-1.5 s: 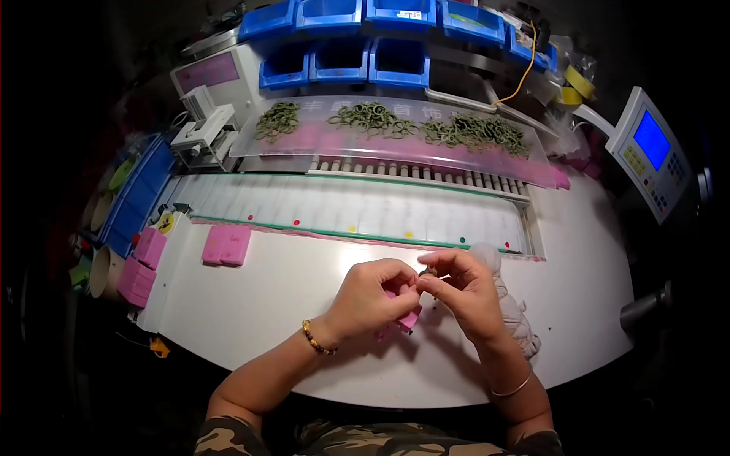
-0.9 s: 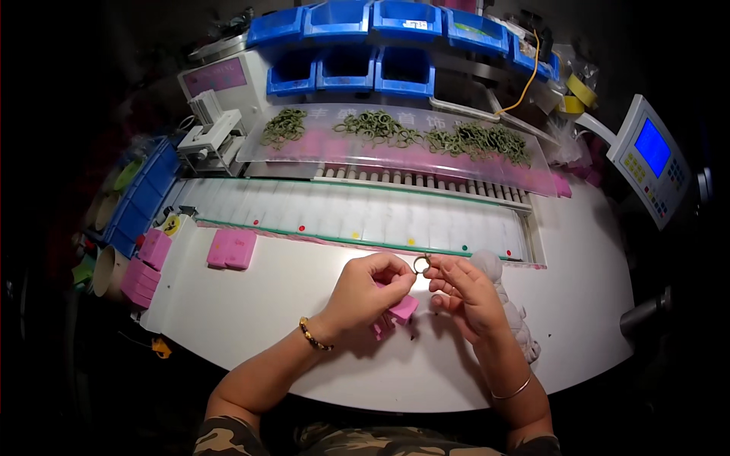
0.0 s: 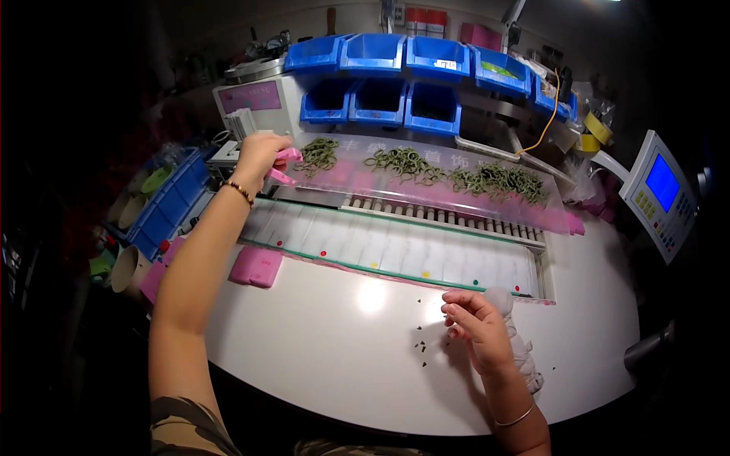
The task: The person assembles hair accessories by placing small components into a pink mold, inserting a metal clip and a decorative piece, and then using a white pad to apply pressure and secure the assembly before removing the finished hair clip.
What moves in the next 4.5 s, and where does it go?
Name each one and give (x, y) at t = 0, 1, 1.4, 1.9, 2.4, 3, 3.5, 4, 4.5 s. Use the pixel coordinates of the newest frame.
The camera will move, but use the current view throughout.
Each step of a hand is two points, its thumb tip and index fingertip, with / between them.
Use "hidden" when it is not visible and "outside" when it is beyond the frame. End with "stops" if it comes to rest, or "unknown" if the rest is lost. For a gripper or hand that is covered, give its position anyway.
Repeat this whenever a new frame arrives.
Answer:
pink rubber mold: (284, 165) (439, 319) (437, 326) (430, 337) (410, 327) (419, 337) (383, 292) (456, 324) (450, 324)
white cloth powder pad: (517, 342) (517, 342) (501, 319) (467, 321) (468, 316) (431, 342) (530, 332) (530, 342) (530, 342)
left hand: (291, 145)/(287, 153) (417, 264)/(429, 289) (417, 272)/(427, 294) (416, 279)/(423, 296) (396, 273)/(411, 291) (399, 286)/(404, 286) (359, 247)/(390, 261) (430, 306)/(431, 292) (421, 336)/(430, 307)
right hand: (450, 307)/(445, 298) (440, 346)/(426, 328) (498, 337)/(507, 284) (476, 333)/(453, 300) (470, 344)/(447, 311) (433, 364)/(409, 334) (519, 331)/(512, 305) (439, 321)/(449, 300) (448, 322)/(454, 291)

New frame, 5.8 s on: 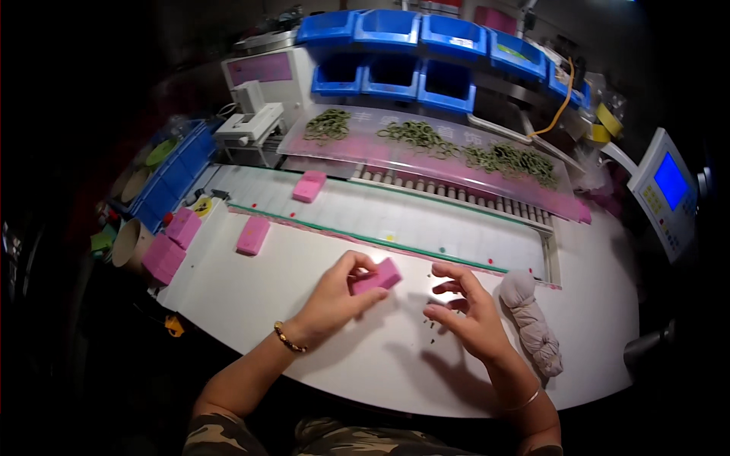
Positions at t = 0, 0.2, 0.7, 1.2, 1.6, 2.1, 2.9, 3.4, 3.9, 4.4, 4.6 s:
pink rubber mold: (375, 279) (447, 288) (469, 280) (464, 265) (459, 309) (428, 308) (426, 323) (437, 311) (422, 327) (414, 292) (411, 186)
green wax ring: hidden hidden hidden (470, 266) (449, 282) (420, 303) (466, 269) (453, 284) (448, 287) (445, 248) hidden
left hand: (386, 296)/(374, 274) (443, 316)/(434, 268) (452, 314)/(442, 276) (452, 294)/(436, 244) (457, 286)/(446, 272) (428, 270)/(428, 278) (448, 282)/(455, 289) (437, 287)/(441, 282) (441, 301)/(437, 305) (435, 261)/(430, 265) (425, 161)/(422, 166)
right hand: (426, 314)/(434, 271) (441, 307)/(450, 269) (448, 305)/(463, 259) (488, 267)/(481, 245) (453, 301)/(447, 273) (436, 307)/(440, 297) (472, 301)/(470, 298) (450, 306)/(453, 301) (460, 282)/(449, 279) (462, 279)/(457, 264) (463, 276)/(460, 262)

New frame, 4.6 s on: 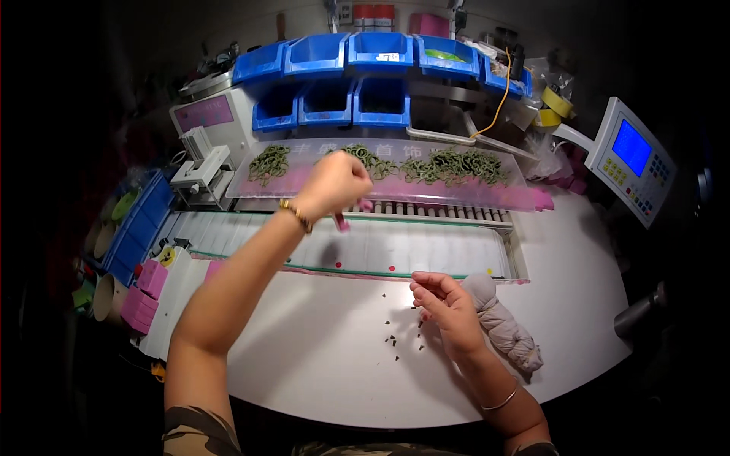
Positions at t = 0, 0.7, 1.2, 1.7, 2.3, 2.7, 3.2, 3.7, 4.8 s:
pink rubber mold: (350, 213) (398, 304) (382, 308) (379, 318) (357, 320) (337, 310) (321, 277) (356, 311) (295, 228)
white cloth powder pad: (502, 323) (502, 323) (502, 323) (483, 291) (422, 286) (410, 307) (492, 312) (490, 328) (490, 328)
left hand: (365, 184)/(364, 190) (397, 256)/(404, 265) (377, 252)/(415, 275) (373, 265)/(406, 282) (347, 270)/(382, 281) (320, 271)/(353, 256) (305, 248)/(341, 257) (380, 299)/(386, 282) (306, 231)/(294, 223)
right hand: (417, 291)/(413, 277) (400, 323)/(390, 304) (402, 352)/(382, 333) (489, 312)/(481, 268) (451, 302)/(432, 253) (432, 330)/(402, 290) (486, 313)/(466, 285) (397, 313)/(400, 283) (396, 313)/(397, 283)

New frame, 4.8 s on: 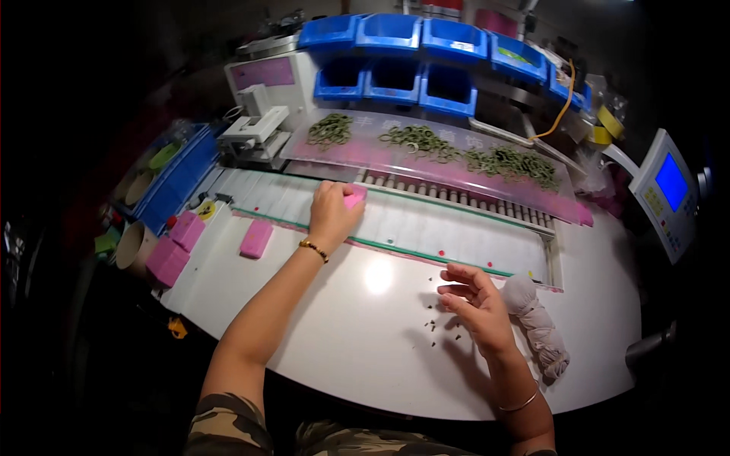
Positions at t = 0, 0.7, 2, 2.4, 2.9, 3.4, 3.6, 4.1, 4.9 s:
pink rubber mold: (354, 197) (262, 180) (262, 180) (262, 180) (262, 180) (262, 180) (262, 180) (262, 180) hidden
pink rubber mold: (255, 238) (350, 253) (470, 280) (435, 308) (426, 307) (424, 317) (429, 327) (434, 308) (426, 334)
green wax ring: hidden hidden hidden hidden (423, 308) (468, 276) (457, 279) (450, 280) (450, 292)
left hand: (358, 203)/(346, 194) (362, 276)/(352, 231) (469, 328)/(462, 291) (432, 260)/(439, 275) (415, 264)/(420, 265) (421, 251)/(436, 280) (451, 293)/(455, 297) (438, 288)/(437, 281) (445, 306)/(443, 309)
right hand: (442, 299)/(446, 269) (430, 309)/(436, 277) (483, 278)/(482, 247) (428, 322)/(455, 257) (434, 313)/(440, 302) (477, 296)/(478, 290) (463, 306)/(463, 299) (456, 298)/(452, 296) (460, 288)/(448, 290)

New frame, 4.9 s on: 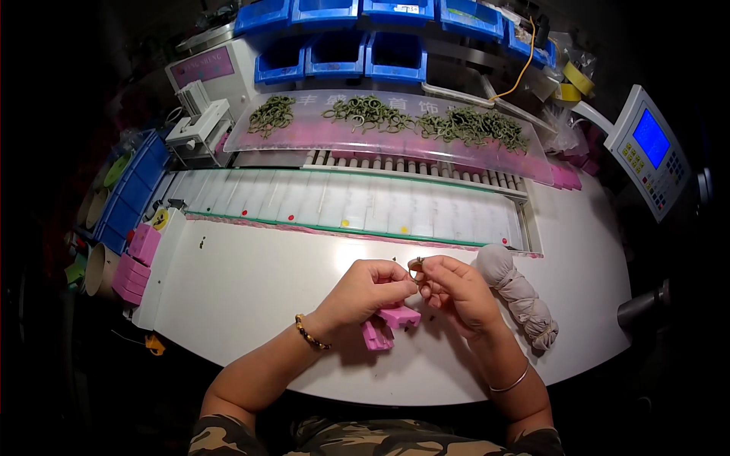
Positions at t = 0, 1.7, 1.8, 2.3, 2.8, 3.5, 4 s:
pink rubber mold: (388, 325) (390, 291) (390, 296) (392, 312) (405, 285) (398, 263) (414, 258)
white cloth powder pad: (517, 295) (496, 270) (523, 240) (415, 317) (428, 316) (539, 286) (539, 286)
left hand: (412, 286)/(411, 290) (387, 240)/(395, 254) (386, 248)/(398, 255) (395, 242)/(402, 241) (402, 240)/(405, 241) (392, 237)/(390, 236) (399, 269)/(384, 243)
right hand: (426, 265)/(414, 269) (504, 289)/(499, 242) (529, 268)/(545, 215) (425, 330)/(396, 299) (416, 338)/(393, 315) (450, 286)/(455, 240) (428, 261)/(442, 250)

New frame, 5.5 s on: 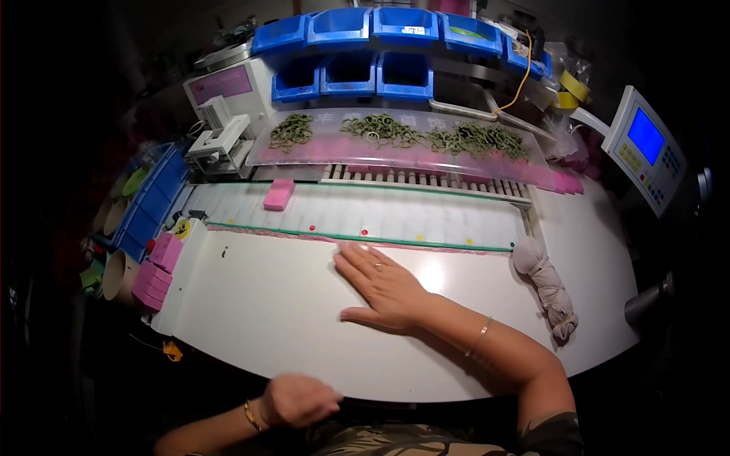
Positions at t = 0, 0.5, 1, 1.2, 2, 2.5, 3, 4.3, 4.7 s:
row of pink rubber molds: (563, 182) (563, 182) (563, 182) (563, 182) (563, 182) (563, 182) (563, 182) (574, 222) (558, 250)
white desk drawer: hidden hidden (313, 402) (313, 406) (344, 410) (344, 410) hidden hidden hidden
left hand: (334, 403)/(335, 395) (318, 423)/(314, 406) (325, 412)/(329, 401) (332, 410)/(337, 399) (368, 397)/(377, 354) (371, 401)/(372, 355) (383, 337)/(388, 285) (559, 233)/(561, 220) (532, 255)/(539, 239)
right hand: (343, 314)/(344, 255) (286, 408)/(257, 367) (335, 376)/(304, 342) (464, 253)/(458, 231) (550, 238)/(560, 223) (547, 234)/(557, 219) (562, 208)/(577, 201) (584, 216)/(589, 213) (566, 249)/(572, 243)

